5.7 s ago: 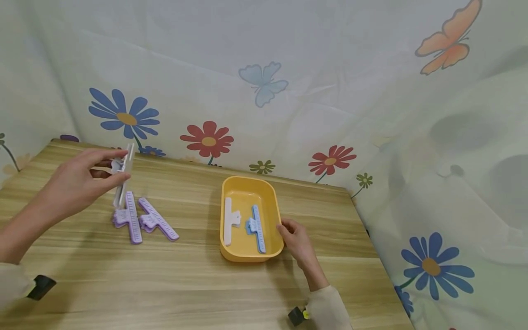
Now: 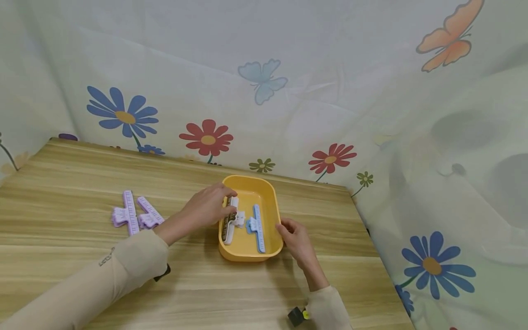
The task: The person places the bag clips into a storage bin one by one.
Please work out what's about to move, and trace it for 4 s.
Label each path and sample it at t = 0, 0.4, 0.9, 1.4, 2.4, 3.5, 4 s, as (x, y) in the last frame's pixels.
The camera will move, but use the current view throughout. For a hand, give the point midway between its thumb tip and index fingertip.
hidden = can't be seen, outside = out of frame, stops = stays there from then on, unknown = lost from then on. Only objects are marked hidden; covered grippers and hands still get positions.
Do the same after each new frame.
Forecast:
left hand: (232, 202) (229, 198) (217, 195) (198, 194) (147, 191) (121, 201) (116, 208)

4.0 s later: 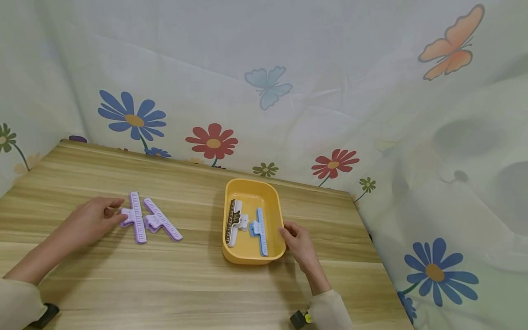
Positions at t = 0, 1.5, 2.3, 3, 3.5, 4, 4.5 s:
purple bag clip: (136, 217) (136, 216) (134, 214) (137, 207) (141, 204) (147, 203) (157, 202)
left hand: (123, 208) (127, 212) (131, 205) (138, 198) (142, 195) (149, 193) (159, 192)

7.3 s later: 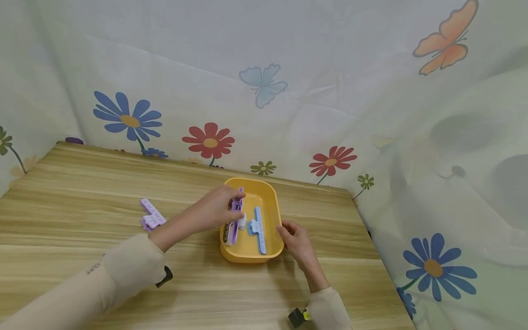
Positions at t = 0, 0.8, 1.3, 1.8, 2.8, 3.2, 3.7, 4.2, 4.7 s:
purple bag clip: (237, 214) (255, 218) (266, 224) (271, 226) (263, 228) stops
left hand: (240, 204) (258, 210) (266, 213) (269, 217) (264, 213) (252, 206) (231, 202) (205, 197) (183, 196)

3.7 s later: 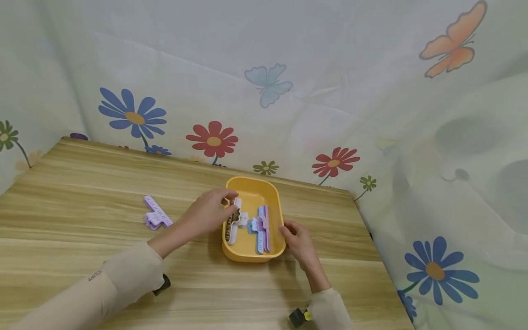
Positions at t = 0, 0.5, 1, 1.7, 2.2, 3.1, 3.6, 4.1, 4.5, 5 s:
left hand: (234, 200) (208, 196) (186, 194) (162, 196) (155, 203) (151, 212) (154, 215) (155, 218) (156, 218) (156, 213)

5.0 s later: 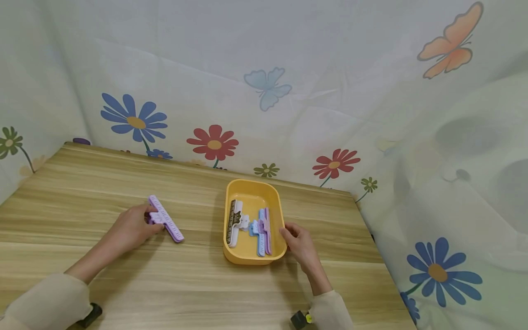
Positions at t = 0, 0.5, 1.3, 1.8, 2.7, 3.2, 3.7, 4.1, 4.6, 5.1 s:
purple bag clip: (164, 218) (164, 215) (162, 208) (168, 203) (194, 202) (208, 202) (220, 204) (228, 205) (241, 207) (253, 210)
left hand: (157, 217) (159, 210) (161, 201) (170, 198) (196, 197) (208, 196) (220, 197) (227, 198) (240, 199) (252, 203)

